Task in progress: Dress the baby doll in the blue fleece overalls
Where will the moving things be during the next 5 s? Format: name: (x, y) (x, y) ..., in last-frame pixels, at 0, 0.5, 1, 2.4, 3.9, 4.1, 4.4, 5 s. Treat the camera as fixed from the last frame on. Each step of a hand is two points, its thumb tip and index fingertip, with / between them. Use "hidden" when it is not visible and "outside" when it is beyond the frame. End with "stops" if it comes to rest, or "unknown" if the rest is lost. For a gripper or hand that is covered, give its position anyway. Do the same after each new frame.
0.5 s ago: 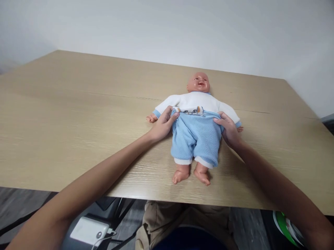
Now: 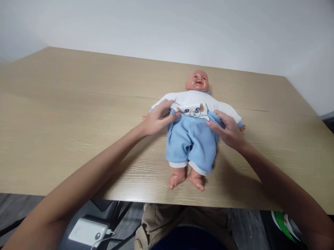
left hand: (184, 113)/(175, 116) (178, 119)/(172, 122) (177, 109)/(174, 114) (176, 118)/(176, 116) (174, 109)/(174, 112) (175, 108)/(174, 111) (178, 108)/(173, 111) (174, 107)/(169, 113)
right hand: (204, 121)/(211, 125) (212, 116)/(209, 119) (209, 119)/(212, 122) (214, 124)/(214, 125) (214, 118)/(212, 121) (214, 117)/(211, 119) (215, 115)/(213, 119) (217, 117)/(218, 122)

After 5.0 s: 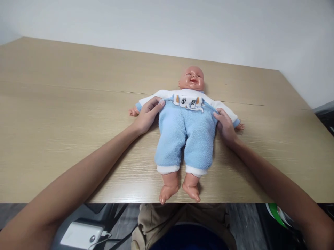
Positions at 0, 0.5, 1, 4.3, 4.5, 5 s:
left hand: (166, 101)/(162, 109) (161, 99)/(160, 100) (157, 103)/(159, 103) (177, 87)/(174, 91) (178, 93)/(175, 96) (174, 94)/(176, 92)
right hand: (212, 111)/(214, 117) (198, 79)/(202, 83) (147, 87)/(153, 82) (175, 82)/(187, 92) stops

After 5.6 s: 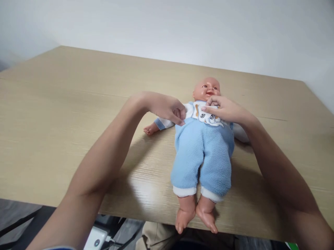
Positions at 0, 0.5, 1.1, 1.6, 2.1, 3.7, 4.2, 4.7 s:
left hand: (183, 127)/(181, 124) (182, 121)/(183, 118) (211, 113)/(210, 110) (230, 119)/(230, 116) (233, 121)/(240, 111) (222, 105)/(221, 103) (220, 104)/(221, 103) (219, 108)/(222, 107)
right hand: (200, 110)/(209, 111) (201, 109)/(208, 112) (242, 141)/(246, 129) (245, 141)/(254, 132) (243, 112)/(249, 111) unknown

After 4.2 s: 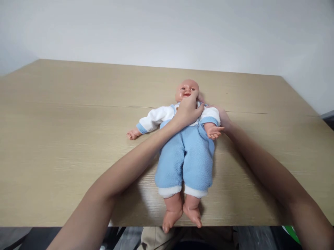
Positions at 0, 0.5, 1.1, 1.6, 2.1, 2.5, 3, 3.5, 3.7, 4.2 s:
left hand: (202, 104)/(202, 103) (202, 108)/(204, 107) (202, 109)/(206, 106) (211, 112)/(212, 107) (215, 130)/(209, 129) (218, 126)/(216, 122) (212, 117)/(214, 116) (219, 127)/(224, 113) (216, 125)/(221, 114) (219, 114)/(217, 105)

